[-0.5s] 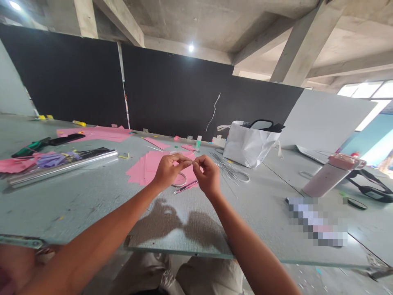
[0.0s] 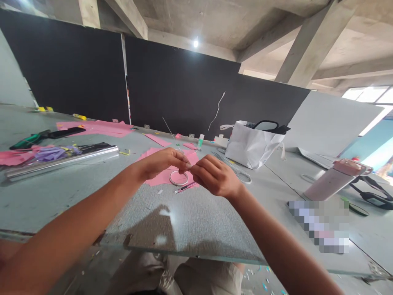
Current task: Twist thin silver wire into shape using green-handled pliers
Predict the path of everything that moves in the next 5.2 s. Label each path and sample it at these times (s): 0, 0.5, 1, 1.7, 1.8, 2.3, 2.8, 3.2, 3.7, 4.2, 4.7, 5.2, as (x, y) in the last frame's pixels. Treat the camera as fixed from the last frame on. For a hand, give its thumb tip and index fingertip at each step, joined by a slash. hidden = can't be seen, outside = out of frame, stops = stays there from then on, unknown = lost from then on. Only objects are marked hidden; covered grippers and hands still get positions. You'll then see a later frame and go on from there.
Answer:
thin silver wire: (181, 152) (180, 151) (178, 158) (188, 158) (188, 159) (178, 159) (177, 159) (181, 155) (180, 156) (177, 159) (183, 157) (171, 141)
left hand: (191, 168)/(186, 175) (194, 146)/(193, 148) (190, 156)/(189, 157) (192, 157)/(188, 162) (193, 157)/(189, 162) (190, 157)/(190, 158) (189, 160)/(188, 161) (191, 156)/(188, 159) (190, 157)/(188, 159) (189, 159)/(188, 161) (190, 156)/(189, 161) (190, 156)/(189, 158)
right hand: (193, 174)/(188, 178) (199, 142)/(196, 150) (192, 155)/(193, 160) (195, 159)/(193, 165) (194, 159)/(191, 164) (196, 154)/(194, 163) (191, 159)/(191, 166) (192, 157)/(192, 163) (191, 158)/(191, 165) (190, 161)/(190, 166) (192, 159)/(190, 166) (192, 157)/(190, 166)

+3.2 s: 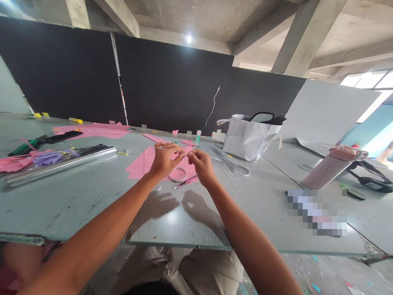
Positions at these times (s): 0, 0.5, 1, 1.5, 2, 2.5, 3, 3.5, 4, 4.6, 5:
thin silver wire: (177, 152) (176, 153) (174, 156) (179, 154) (166, 139) (151, 134) (164, 148) (171, 150) (181, 156) (181, 135) (165, 142)
left hand: (187, 151)/(184, 155) (186, 153)/(185, 155) (185, 155)/(185, 157) (186, 152)/(186, 157) (186, 152)/(186, 155) (177, 149)/(177, 151) (179, 155)/(180, 158) (184, 159)/(184, 160) stops
right hand: (188, 153)/(189, 159) (187, 154)/(188, 160) (186, 156)/(186, 162) (189, 155)/(187, 161) (188, 152)/(187, 161) (193, 168)/(190, 170) (188, 159)/(186, 155) (188, 160)/(187, 163) (187, 157)/(187, 165) (186, 157)/(187, 163) (187, 161)/(186, 165)

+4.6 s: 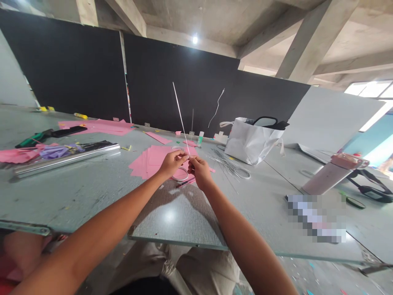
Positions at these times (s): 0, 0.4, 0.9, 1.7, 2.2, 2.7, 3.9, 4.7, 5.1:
thin silver wire: (185, 135) (168, 141) (174, 139) (181, 155) (184, 155) (170, 142) (171, 144) (168, 141) (182, 152)

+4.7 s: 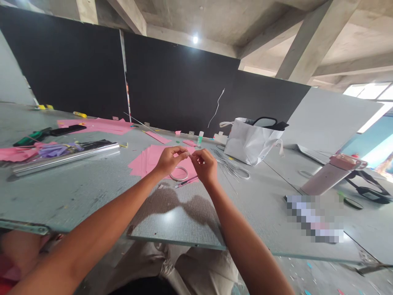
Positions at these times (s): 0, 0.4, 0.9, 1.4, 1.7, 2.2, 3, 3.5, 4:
thin silver wire: (168, 141) (182, 151) (183, 149) (166, 139) (173, 142) (178, 151) (176, 151) (186, 152) (187, 152)
left hand: (191, 153)/(186, 159) (190, 154)/(190, 157) (190, 152)/(191, 154) (189, 155)/(187, 157) (184, 150)/(182, 148) (189, 155)/(189, 154) stops

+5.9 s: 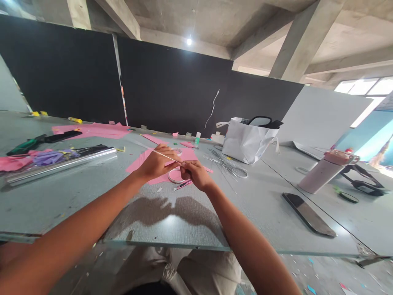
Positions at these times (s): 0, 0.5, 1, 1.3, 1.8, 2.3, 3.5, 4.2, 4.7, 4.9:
thin silver wire: (165, 156) (159, 152) (189, 148) (188, 146) (184, 153) (194, 153) (186, 148) (184, 160) (181, 155) (182, 155)
left hand: (182, 162)/(181, 164) (167, 164)/(163, 172) (190, 155)/(189, 158) (190, 155)/(188, 159) (189, 165)/(186, 170) (190, 167)/(186, 164) (188, 161)/(187, 159) (191, 163)/(182, 161) (185, 160)/(178, 159) (183, 160)/(181, 159)
right hand: (182, 162)/(184, 172) (168, 173)/(173, 181) (193, 155)/(190, 163) (188, 155)/(187, 164) (187, 157)/(185, 157) (189, 156)/(191, 161) (183, 160)/(190, 155) (185, 157)/(187, 159) (180, 161)/(183, 166) (180, 162)/(181, 168)

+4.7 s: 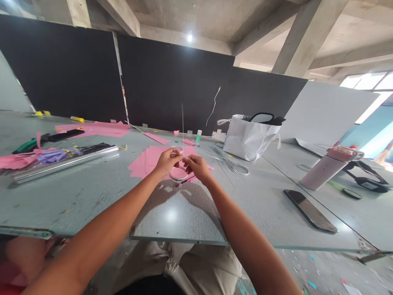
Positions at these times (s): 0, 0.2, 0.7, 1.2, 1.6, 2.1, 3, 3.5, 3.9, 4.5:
thin silver wire: (182, 152) (184, 152) (173, 147) (167, 142) (162, 138) (165, 149) (186, 152) (180, 148) (182, 139) (167, 160)
left hand: (187, 157)/(180, 156) (185, 157)/(182, 156) (187, 157)/(186, 158) (182, 156)/(182, 160) (182, 154)/(183, 156) (184, 156)/(185, 158) (190, 154)/(188, 159) (188, 154)/(186, 160) (183, 150)/(183, 152) (188, 157)/(187, 154)
right hand: (182, 158)/(185, 163) (181, 159)/(183, 165) (186, 158)/(187, 166) (184, 158)/(184, 165) (187, 157)/(186, 164) (188, 154)/(192, 166) (190, 148)/(189, 165) (189, 151)/(188, 165) (198, 147)/(195, 162) (191, 147)/(193, 163)

